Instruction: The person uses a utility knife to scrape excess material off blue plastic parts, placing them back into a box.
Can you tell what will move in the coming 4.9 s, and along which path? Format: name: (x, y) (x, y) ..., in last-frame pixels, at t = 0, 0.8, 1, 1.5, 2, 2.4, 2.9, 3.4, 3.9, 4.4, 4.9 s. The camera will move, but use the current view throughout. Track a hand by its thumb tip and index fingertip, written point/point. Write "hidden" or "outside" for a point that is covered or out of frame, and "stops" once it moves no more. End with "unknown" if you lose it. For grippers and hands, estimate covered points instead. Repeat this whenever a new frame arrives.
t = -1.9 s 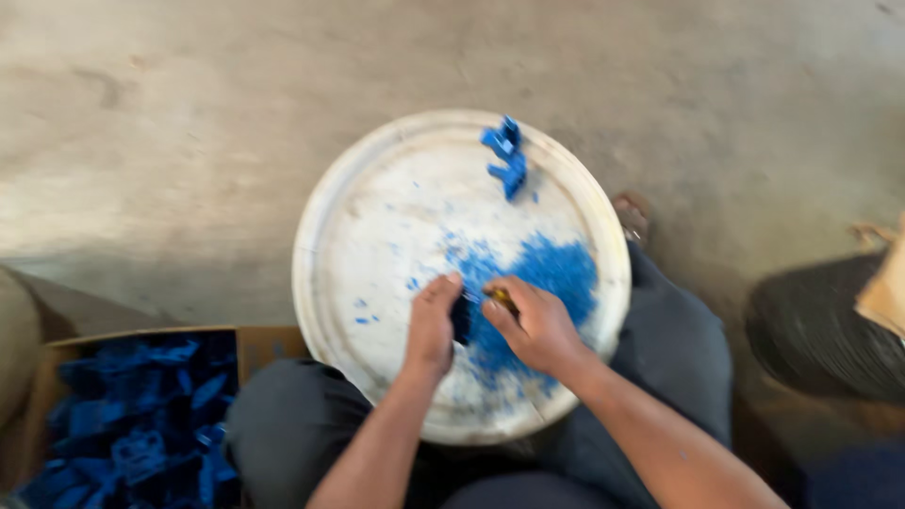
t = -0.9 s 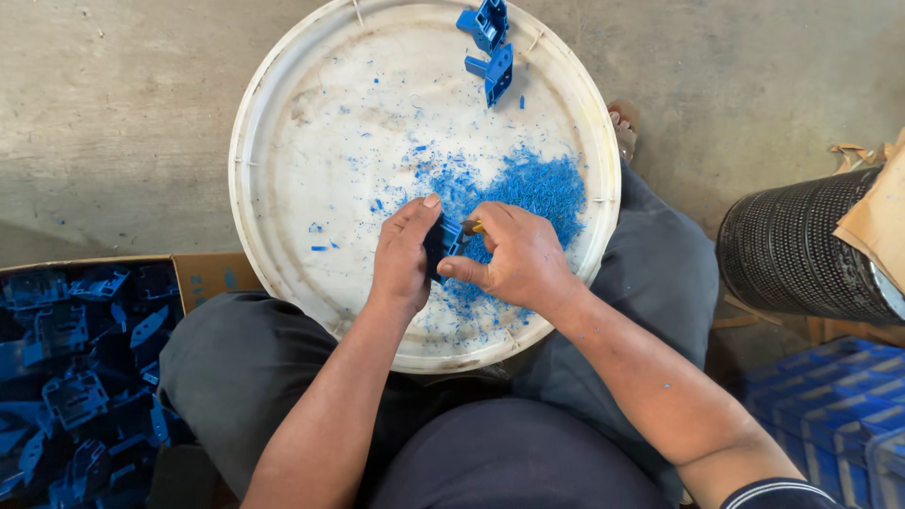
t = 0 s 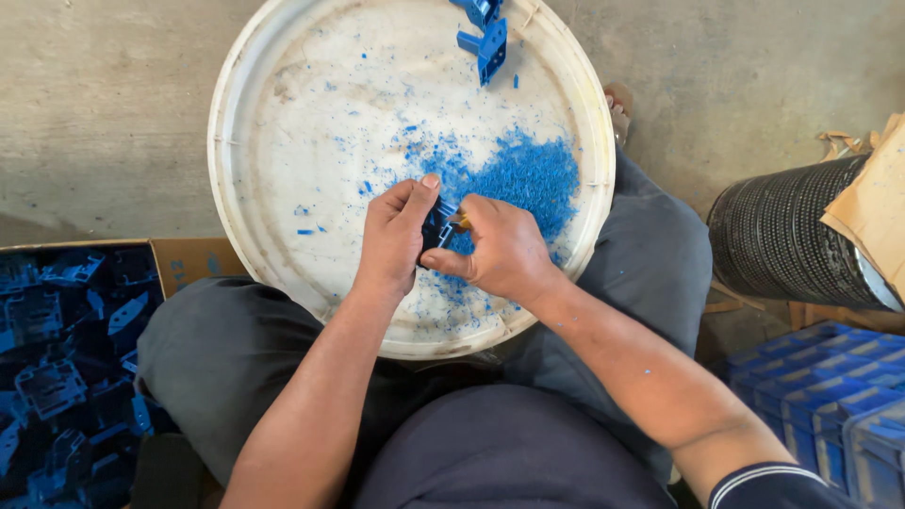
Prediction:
blue plastic part: (437, 229) (433, 214) (430, 204) (431, 195) (430, 197) (425, 217) (426, 228) (431, 225) (429, 222) (425, 212) (436, 218)
yellow utility knife: (461, 221) (463, 231) (467, 208) (465, 217) (462, 227) (465, 231) (443, 228) (447, 224) (447, 217) (458, 215) (468, 214)
left hand: (430, 178)/(436, 207) (417, 173)/(425, 196) (421, 187)/(421, 193) (431, 203)/(425, 205) (437, 205)/(431, 210) (430, 180)/(430, 195) (410, 170)/(418, 208) (418, 173)/(423, 210) (416, 171)/(417, 212) (431, 179)/(428, 188) (435, 176)/(431, 202)
right hand: (422, 266)/(470, 227) (431, 243)/(463, 243) (433, 233)/(464, 217) (430, 234)/(471, 234) (441, 230)/(473, 240) (441, 242)/(461, 237) (441, 231)/(442, 229) (442, 235)/(444, 225) (438, 231)/(440, 209) (469, 201)/(462, 194) (429, 261)/(462, 217)

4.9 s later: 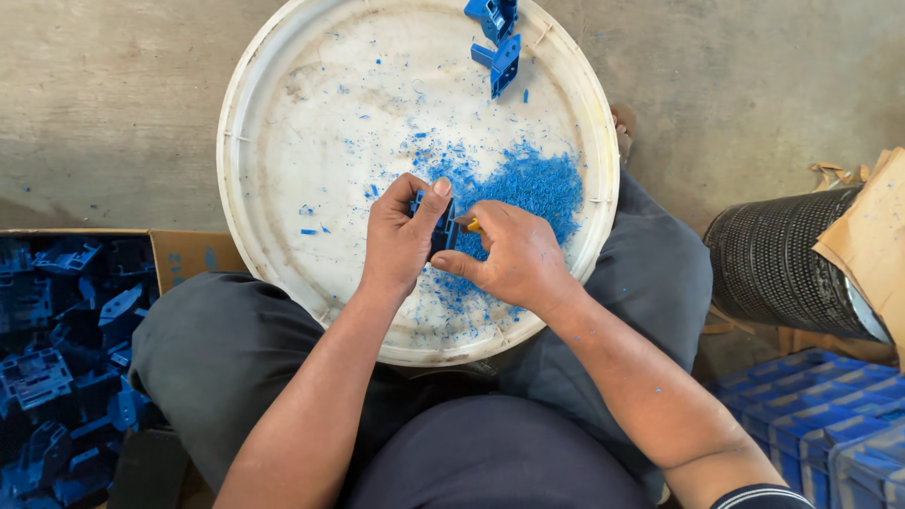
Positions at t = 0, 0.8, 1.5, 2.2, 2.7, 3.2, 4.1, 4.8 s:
yellow utility knife: (474, 225) (463, 241) (461, 251) (463, 252) (467, 232) (465, 241) (459, 233) (459, 235)
left hand: (443, 185)/(437, 210) (438, 182)/(434, 209) (433, 178)/(431, 205) (426, 176)/(426, 202) (389, 174)/(401, 195) (391, 178)/(406, 198) (396, 173)/(409, 201) (399, 176)/(412, 201)
right hand: (432, 269)/(467, 227) (426, 272)/(472, 247) (423, 270)/(472, 259) (425, 270)/(476, 260) (430, 249)/(473, 250) (433, 244)/(470, 258) (426, 263)/(460, 232) (425, 265)/(462, 236)

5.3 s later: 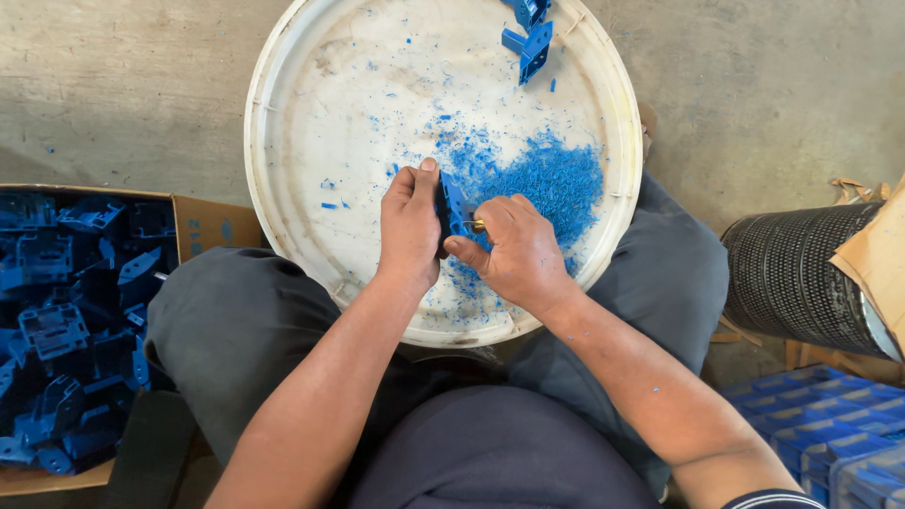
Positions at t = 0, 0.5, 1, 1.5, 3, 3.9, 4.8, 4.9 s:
blue plastic part: (450, 213) (451, 216) (454, 217) (458, 206) (497, 221) (480, 240) (474, 229) (486, 229)
yellow utility knife: (478, 223) (479, 226) (483, 240) (511, 238) (540, 247) (517, 258) (526, 236) (514, 213)
left hand: (427, 161)/(436, 184) (429, 164)/(438, 189) (443, 162)/(440, 197) (446, 157)/(452, 176) (486, 189)/(496, 192) (458, 191)/(464, 211) (460, 183)/(470, 196) (497, 203)/(492, 202)
right hand: (444, 249)/(482, 229) (442, 251)/(481, 227) (449, 254)/(496, 256) (479, 252)/(497, 241) (526, 227)/(506, 190) (481, 280)/(520, 260) (497, 251)/(507, 222) (490, 237)/(502, 225)

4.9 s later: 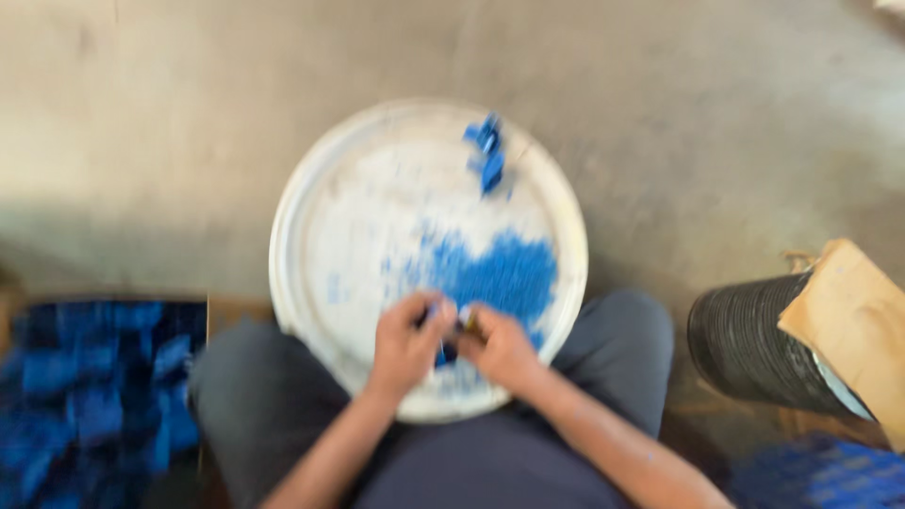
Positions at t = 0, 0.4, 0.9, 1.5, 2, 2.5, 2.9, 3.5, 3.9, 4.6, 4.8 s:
blue plastic part: (443, 336) (442, 303) (392, 288) (412, 312) (408, 316) (406, 312) (406, 309) (406, 314) stops
yellow utility knife: (470, 322) (471, 325) (465, 362) (433, 335) (429, 348) (432, 350) (426, 339) (429, 338) (432, 346) (431, 357) (427, 356)
left hand: (449, 315)/(448, 314) (416, 286)/(426, 286) (383, 274)/(379, 278) (407, 291)/(400, 297) stops
right hand: (450, 343)/(461, 332) (448, 299)/(446, 297) (453, 372)/(437, 360) (434, 349)/(430, 337) (434, 363)/(422, 348) (437, 366)/(427, 349) (429, 356)/(422, 332) (432, 352)/(426, 331) (440, 359)/(429, 341) (436, 371)/(433, 360) (435, 370)/(429, 359)

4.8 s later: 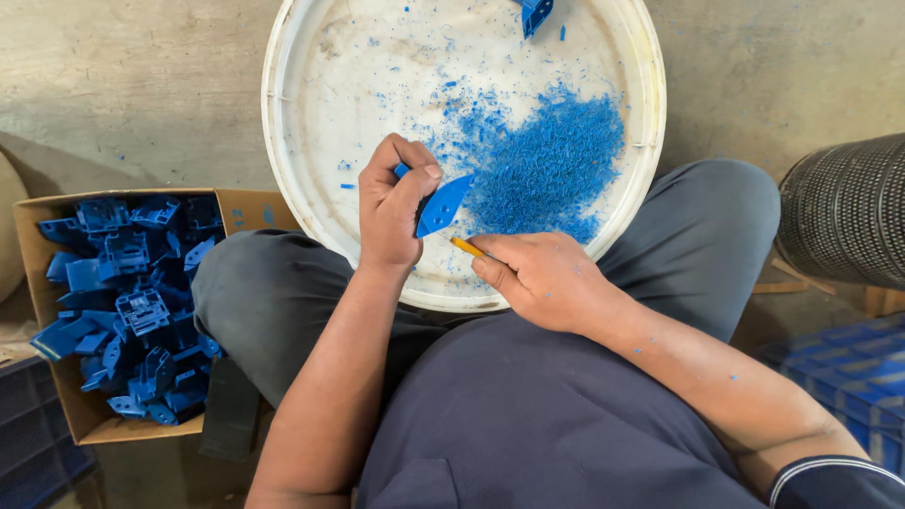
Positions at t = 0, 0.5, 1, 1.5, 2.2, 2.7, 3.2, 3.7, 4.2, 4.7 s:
blue plastic part: (438, 202) (441, 205) (439, 206) (426, 186) (441, 193) (442, 193) (443, 195) (444, 193) (453, 196) (438, 144)
yellow utility knife: (468, 247) (469, 237) (471, 240) (483, 208) (461, 227) (468, 219) (473, 215) (470, 221) (531, 163) (500, 128)
left hand: (431, 173)/(421, 182) (436, 176)/(425, 183) (437, 174)/(426, 174) (419, 145)/(409, 161) (429, 162)/(418, 177) (428, 162)/(418, 178) (429, 166)/(418, 183) (426, 169)/(419, 182) (468, 191)/(457, 210) (415, 76)/(433, 91)
right hand: (478, 265)/(471, 249) (474, 255)/(471, 233) (478, 258)/(475, 237) (493, 224)/(477, 219) (470, 238)/(450, 248) (476, 240)/(466, 208) (477, 235)/(470, 205) (479, 241)/(471, 212) (535, 187)/(535, 168) (471, 129)/(475, 148)

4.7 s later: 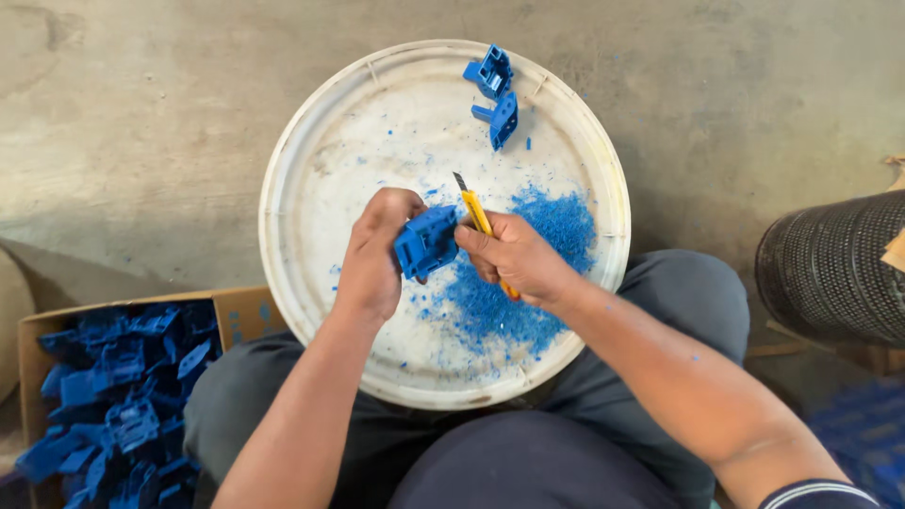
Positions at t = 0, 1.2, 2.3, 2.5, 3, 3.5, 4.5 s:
blue plastic part: (427, 242) (432, 239) (435, 227) (440, 229) (428, 220) (435, 230) (429, 222)
yellow utility knife: (481, 223) (464, 252) (461, 239) (463, 233) (477, 224) (467, 234) (463, 226)
left hand: (405, 191)/(422, 199) (457, 280)/(455, 227) (479, 252)/(456, 215) (484, 245)/(450, 206) (468, 254)/(443, 200) (472, 261)/(452, 211) (467, 239)/(444, 204)
right hand: (456, 226)/(461, 241) (475, 264)/(470, 243) (481, 252)/(474, 227) (485, 250)/(474, 224) (484, 232)/(479, 220) (472, 244)/(472, 230) (475, 231)/(473, 223)

